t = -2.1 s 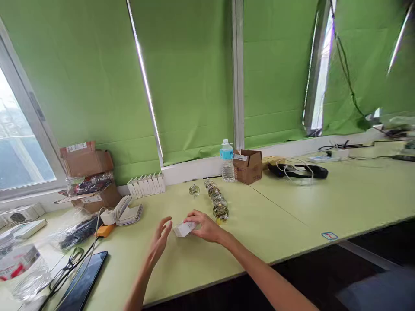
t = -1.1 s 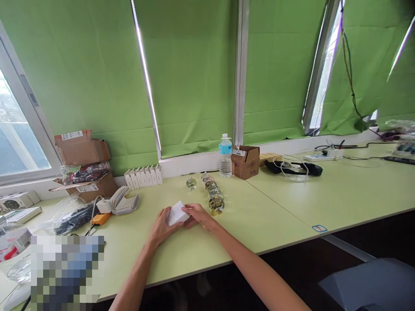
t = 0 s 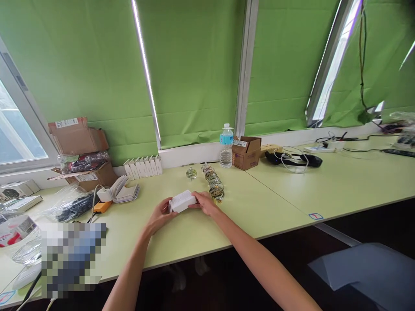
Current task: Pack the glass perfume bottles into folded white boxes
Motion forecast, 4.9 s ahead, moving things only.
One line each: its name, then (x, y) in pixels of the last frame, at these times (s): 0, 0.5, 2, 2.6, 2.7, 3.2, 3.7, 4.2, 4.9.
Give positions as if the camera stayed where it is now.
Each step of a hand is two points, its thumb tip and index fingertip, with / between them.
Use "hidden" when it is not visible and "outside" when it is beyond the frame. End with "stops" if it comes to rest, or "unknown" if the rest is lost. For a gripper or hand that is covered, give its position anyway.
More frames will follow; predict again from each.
white perfume box with pink picture: (183, 202) (183, 203) (175, 205) (174, 206) (172, 206) (175, 203) (175, 203) (175, 201) (176, 205)
left hand: (178, 214)/(175, 199) (177, 211)/(176, 200) (168, 197)/(166, 200) (168, 197)/(165, 197) (159, 196)/(161, 195) (180, 213)/(167, 195) (177, 212)/(170, 196) (177, 208)/(170, 196) (179, 213)/(173, 194)

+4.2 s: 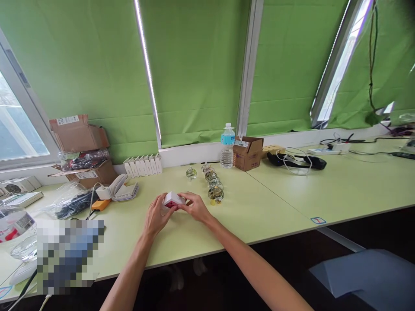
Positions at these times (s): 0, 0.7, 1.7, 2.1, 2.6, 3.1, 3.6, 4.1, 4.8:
white perfume box with pink picture: (173, 200) (174, 205) (176, 210) (171, 206) (176, 210) (178, 211) (172, 206) stops
left hand: (175, 208)/(168, 196) (177, 214)/(171, 193) (183, 219)/(177, 196) (179, 212)/(173, 197) (186, 222)/(177, 200) (187, 222)/(179, 201) (178, 213)/(170, 196) (181, 218)/(173, 198) (180, 218)/(173, 198)
right hand: (177, 206)/(175, 196) (178, 207)/(175, 200) (182, 206)/(174, 200) (179, 201)/(174, 199) (179, 209)/(177, 209) (182, 210)/(181, 212) (182, 207)/(181, 198) (180, 207)/(178, 204) (182, 204)/(182, 212)

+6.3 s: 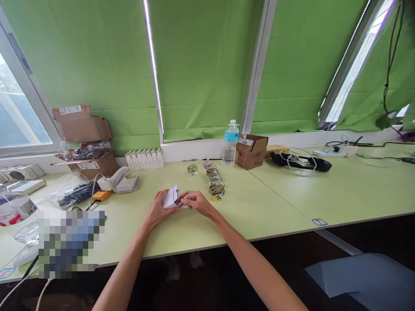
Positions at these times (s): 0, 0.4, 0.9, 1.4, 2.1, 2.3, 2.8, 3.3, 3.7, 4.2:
white perfume box with pink picture: (171, 198) (172, 202) (174, 205) (176, 205) (176, 206) (176, 204) (172, 203) (168, 202) (168, 200) (159, 194)
round pink glass perfume bottle: hidden hidden hidden hidden hidden hidden (185, 199) (175, 196) (179, 188) (189, 196)
gold cylindrical bottle cap: hidden hidden hidden hidden hidden hidden (190, 197) (179, 192) (183, 183) (189, 184)
left hand: (178, 209)/(171, 192) (179, 212)/(172, 195) (182, 218)/(177, 198) (184, 216)/(178, 198) (183, 216)/(178, 197) (181, 215)/(177, 196) (177, 212)/(173, 196) (176, 212)/(172, 191) (174, 210)/(171, 193) (165, 200)/(156, 188)
right hand: (181, 201)/(179, 207) (181, 203)/(177, 201) (179, 211)/(179, 210) (175, 206)/(175, 203) (175, 205)/(175, 200) (176, 204)/(177, 201) (185, 201)/(187, 204) (177, 198)/(182, 200) (179, 189)/(187, 191) (188, 189)/(193, 187)

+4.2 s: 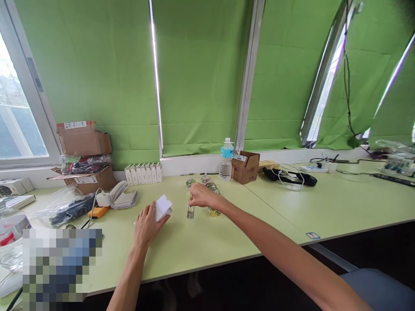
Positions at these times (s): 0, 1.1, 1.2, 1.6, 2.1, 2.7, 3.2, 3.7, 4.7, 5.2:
white perfume box with pink picture: (161, 209) (146, 220) stops
round pink glass perfume bottle: (191, 210) (180, 218) (180, 218) (180, 217) (179, 218) (180, 217) (179, 217) (180, 217) (177, 207) (184, 197)
gold cylindrical bottle cap: (191, 199) (178, 202) (181, 199) (190, 216) (189, 219) stops
small gold spray nozzle: hidden hidden (180, 210) (179, 207) (179, 206) (192, 215) (197, 219) stops
left hand: (167, 215)/(157, 202) (180, 222)/(178, 223) (180, 221)/(178, 220) (178, 220)/(177, 215) (178, 220)/(178, 214) (178, 220)/(178, 215) (178, 220)/(177, 213) (178, 220)/(176, 214) (170, 216)/(168, 209) (172, 220)/(172, 217)
right hand: (190, 203)/(194, 201) (179, 207)/(179, 202) (182, 204)/(183, 198) (190, 220)/(190, 214) (177, 212)/(178, 206) (192, 215)/(192, 210) (195, 221)/(195, 216) (194, 223)/(195, 218) (180, 207)/(181, 203) unknown

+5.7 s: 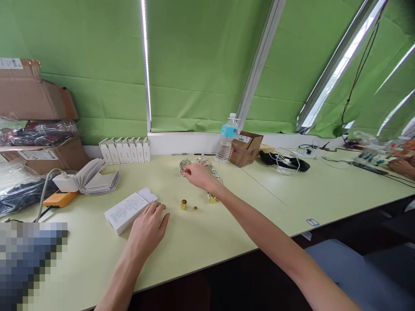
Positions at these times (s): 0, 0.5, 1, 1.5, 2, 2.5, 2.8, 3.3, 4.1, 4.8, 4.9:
white perfume box with pink picture: (126, 213) (126, 213) (126, 213) (126, 213) (126, 213) (151, 197) (159, 195) (166, 194) (156, 194) stops
gold cylindrical bottle cap: (184, 205) (182, 203) (184, 189) (185, 176) stops
small gold spray nozzle: (195, 208) (195, 208) (195, 208) (192, 192) (189, 178) stops
folded white card insert: hidden hidden hidden hidden hidden (164, 185) (172, 183) (184, 172) (159, 184) (133, 164) (124, 165)
left hand: (167, 213)/(167, 211) (170, 212)/(170, 208) (160, 187)/(159, 187) (148, 184)/(147, 185) (144, 191)/(137, 184) (154, 206)/(151, 181) (160, 205)/(159, 180) (168, 203)/(158, 175) (145, 180)/(136, 180) (127, 171)/(124, 165) (120, 171)/(117, 166)
right hand: (186, 173)/(185, 176) (184, 206)/(184, 204) (183, 183)/(184, 179) (193, 197)/(191, 199) (190, 185)/(188, 187) (171, 189)/(171, 190) (174, 187)/(179, 191) (192, 164)/(192, 172) (174, 185)/(171, 187) (182, 173)/(176, 175) (180, 175)/(175, 177)

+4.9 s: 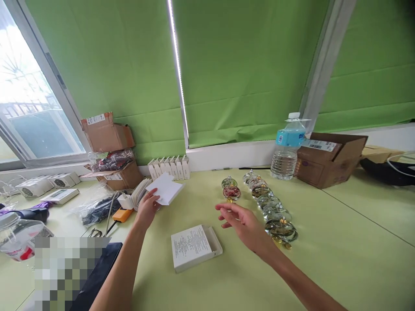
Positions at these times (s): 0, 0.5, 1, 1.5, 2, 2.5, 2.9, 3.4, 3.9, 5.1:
white perfume box with pink picture: (193, 247) (193, 247) (193, 247) (193, 247) (193, 247) (193, 247) (193, 247) (186, 243) (199, 212) (190, 167)
folded white card insert: (165, 188) (148, 187) (147, 190) (148, 191) (150, 190) (151, 196) (153, 194) (150, 197) stops
left hand: (161, 195)/(159, 188) (150, 194)/(140, 189) (151, 198)/(144, 195) (147, 197)/(144, 197) (157, 197)/(156, 198) (159, 201)/(157, 208) (163, 200)/(160, 206) (188, 206)/(188, 208) (202, 226)/(202, 210) (188, 210)/(189, 204)
right hand: (222, 209)/(216, 208) (216, 216)/(210, 219) (213, 225)/(208, 230) (212, 233)/(206, 236) (211, 234)/(205, 237) (211, 236)/(206, 239) (214, 231)/(213, 241) (201, 243)/(203, 249) (204, 223)/(211, 199) (190, 179)/(193, 176)

